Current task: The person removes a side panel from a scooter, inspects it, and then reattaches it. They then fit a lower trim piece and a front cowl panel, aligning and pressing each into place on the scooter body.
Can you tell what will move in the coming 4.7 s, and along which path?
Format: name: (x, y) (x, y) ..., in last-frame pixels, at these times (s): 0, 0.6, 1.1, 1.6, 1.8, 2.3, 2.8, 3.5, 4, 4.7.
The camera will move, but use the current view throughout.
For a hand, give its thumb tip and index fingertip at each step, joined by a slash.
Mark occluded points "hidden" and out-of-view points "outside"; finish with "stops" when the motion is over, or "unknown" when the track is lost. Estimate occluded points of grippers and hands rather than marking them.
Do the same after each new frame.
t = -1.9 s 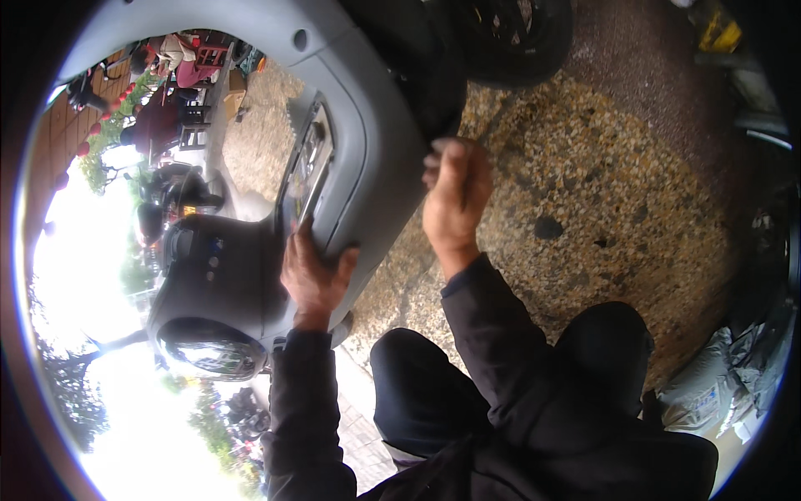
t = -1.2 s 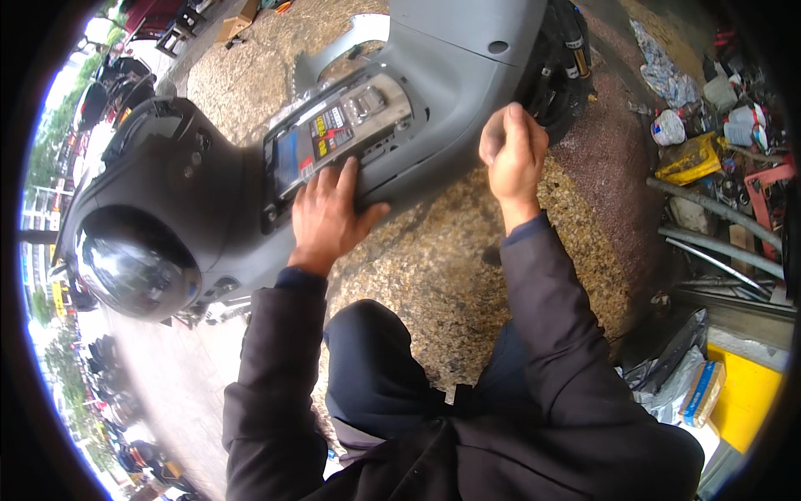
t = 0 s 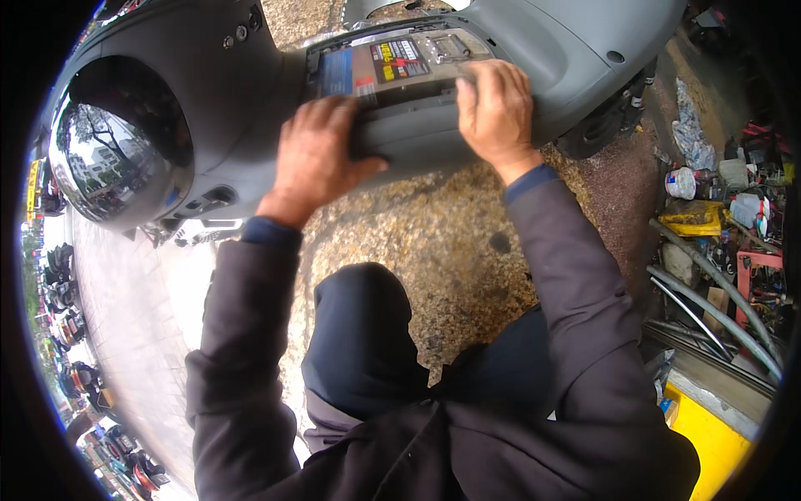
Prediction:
long gray lower side trim panel: (382, 150) (375, 148) (393, 147) (407, 146) (406, 147) (401, 147) (380, 157) stops
left hand: (374, 160)/(363, 102) (362, 160)/(344, 118) (361, 161)/(343, 118) (361, 162)/(341, 121) (359, 161)/(340, 119) (363, 159)/(342, 119) (497, 72)/(464, 31) outside outside (619, 97)/(536, 19)
right hand: (455, 80)/(468, 70) (403, 145)/(409, 126) (538, 68)/(542, 62) (524, 73)/(538, 59) (523, 79)/(532, 79) outside outside outside outside outside

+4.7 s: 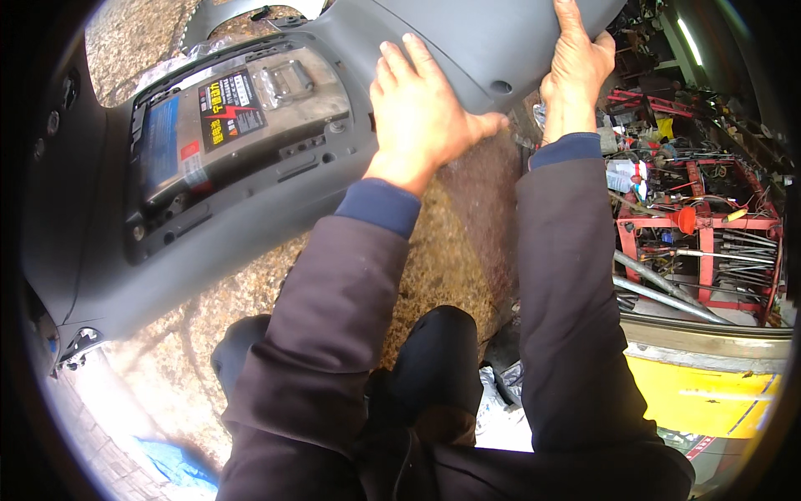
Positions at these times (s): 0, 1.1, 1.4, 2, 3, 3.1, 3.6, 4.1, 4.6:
left hand: (492, 121)/(400, 37) outside outside (386, 209)/(373, 134) (195, 265)/(151, 210) (182, 263)/(148, 210) (206, 266)/(152, 217) (208, 277)/(160, 219) (136, 319)/(103, 317)
right hand: outside/(577, 3) outside/(579, 13) (554, 1)/(584, 16) outside/(567, 15) (361, 294)/(359, 292) (360, 294)/(358, 293) (368, 305)/(364, 294) (348, 307)/(345, 297) (335, 270)/(336, 255)

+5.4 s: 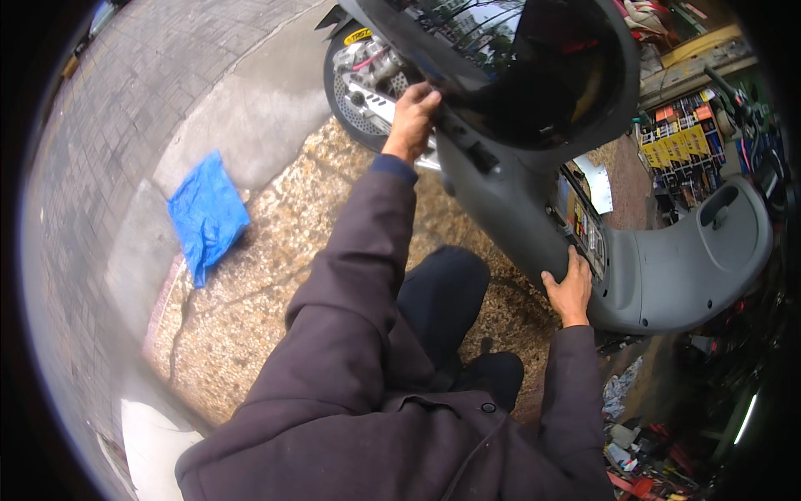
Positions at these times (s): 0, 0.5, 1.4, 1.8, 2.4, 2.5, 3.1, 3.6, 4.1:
long gray lower side trim panel: (507, 223) (519, 222) (530, 229) (527, 226) (531, 229) (525, 227) (521, 226) (521, 222) (509, 219)
left hand: (435, 91)/(437, 85) (466, 105)/(464, 100) (473, 104)/(473, 99) (467, 92)/(469, 86) (466, 95)/(468, 86) (464, 95)/(466, 86) (457, 96)/(461, 88) (426, 82)/(434, 83) (418, 88)/(423, 88)
right hand: (548, 275)/(574, 246) (549, 274)/(583, 245) (552, 274)/(586, 247) (553, 275)/(591, 246) (552, 274)/(589, 249) (551, 272)/(588, 247) (549, 271)/(582, 253) (541, 271)/(572, 252) (525, 241)/(566, 218)

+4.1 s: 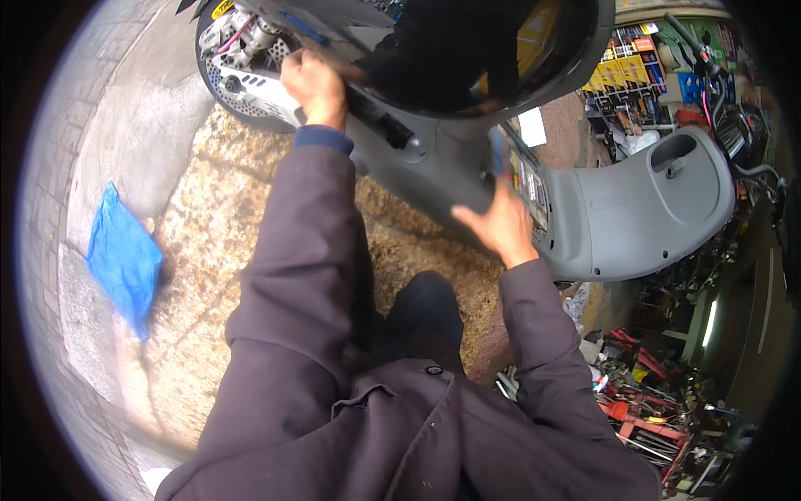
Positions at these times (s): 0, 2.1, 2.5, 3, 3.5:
long gray lower side trim panel: (436, 188) (400, 178) (415, 182) (433, 187) (427, 179)
left hand: (303, 52)/(311, 49) (304, 45)/(299, 44) (304, 42)/(304, 38) (303, 64)/(295, 48) (418, 121)/(388, 115)
right hand: (457, 211)/(502, 176) (420, 164)/(465, 142) (441, 199)/(473, 171) (439, 197)/(470, 168) (442, 187)/(467, 172)

